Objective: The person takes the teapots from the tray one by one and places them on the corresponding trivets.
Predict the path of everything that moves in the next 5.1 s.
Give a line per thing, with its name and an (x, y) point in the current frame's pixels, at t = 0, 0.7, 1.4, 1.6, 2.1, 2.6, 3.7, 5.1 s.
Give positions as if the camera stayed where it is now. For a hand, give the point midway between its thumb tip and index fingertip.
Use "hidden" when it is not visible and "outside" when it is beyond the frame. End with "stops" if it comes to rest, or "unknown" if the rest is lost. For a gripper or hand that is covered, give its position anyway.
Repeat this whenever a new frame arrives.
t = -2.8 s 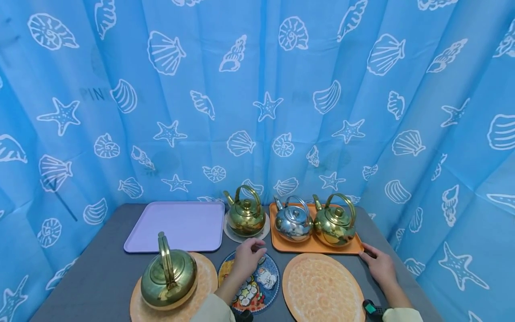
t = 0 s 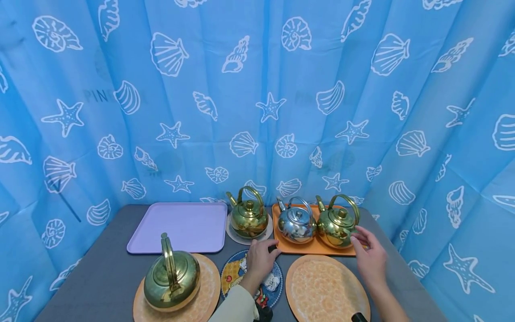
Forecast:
right hand: (360, 231) (334, 212) (323, 205) (320, 205) (317, 205) (315, 205) (310, 206) (309, 207)

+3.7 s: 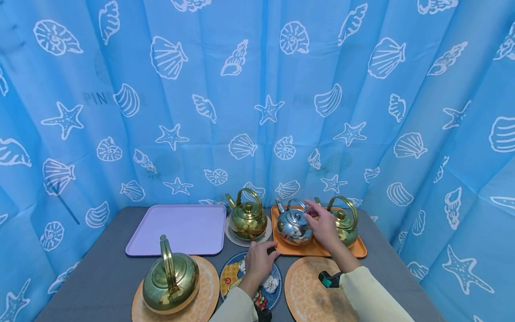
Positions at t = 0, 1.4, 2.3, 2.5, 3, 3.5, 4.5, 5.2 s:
silver teapot: (295, 226) (295, 227) (298, 230) (301, 232) (310, 242) (322, 255) (331, 276) (329, 277)
right hand: (309, 208) (307, 208) (316, 210) (320, 210) (331, 219) (343, 231) (354, 248) (356, 251)

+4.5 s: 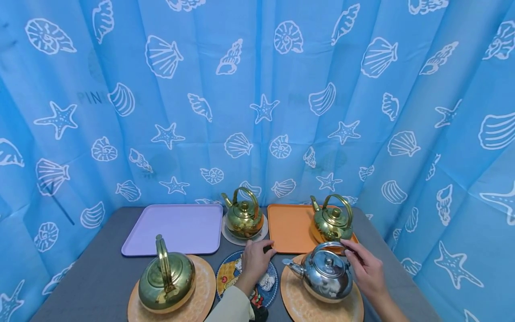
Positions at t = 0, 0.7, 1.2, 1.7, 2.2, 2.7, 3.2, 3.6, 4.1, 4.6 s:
gold teapot: (332, 224) (332, 224) (332, 224) (332, 224) (332, 224) (332, 224) (330, 222) (323, 224) (312, 225) (310, 224)
right hand: (349, 246) (350, 249) (351, 246) (354, 237) (357, 218) (354, 211) (351, 209) (344, 208) (333, 208) (331, 211)

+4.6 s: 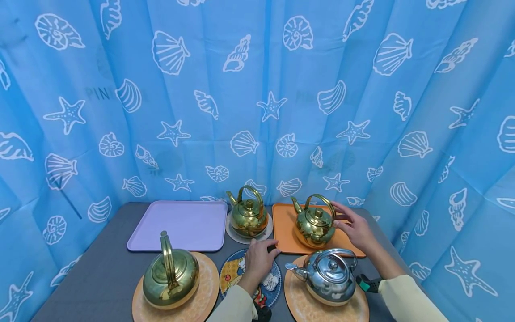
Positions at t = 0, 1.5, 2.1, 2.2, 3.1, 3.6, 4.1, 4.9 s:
left hand: (284, 245) (284, 248) (282, 248) (282, 248) (292, 234) (306, 222) (315, 214) (330, 206)
right hand: (338, 212) (364, 245) stops

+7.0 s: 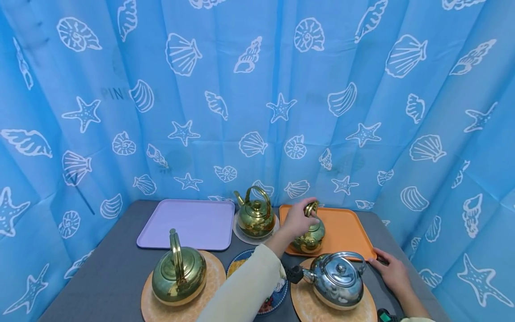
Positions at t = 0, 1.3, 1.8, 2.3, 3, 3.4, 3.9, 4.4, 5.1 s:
gold teapot: (308, 233) (306, 231) (304, 225) (299, 222) (290, 231) (284, 241) (276, 253) (267, 263) (262, 268)
left hand: (323, 209) (315, 211) (312, 206) (304, 205) (293, 209) (287, 217) (279, 227) (271, 234) (264, 240)

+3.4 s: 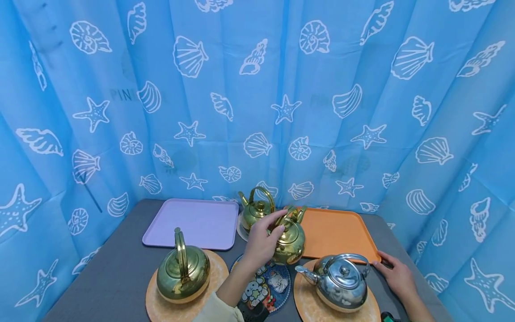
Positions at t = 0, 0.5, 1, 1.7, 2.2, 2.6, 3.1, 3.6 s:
gold teapot: (287, 241) (280, 253) (271, 262) (265, 267) stops
left hand: (291, 218) (283, 227) (274, 234) (268, 240) (267, 242) (267, 243) (254, 237) (227, 231)

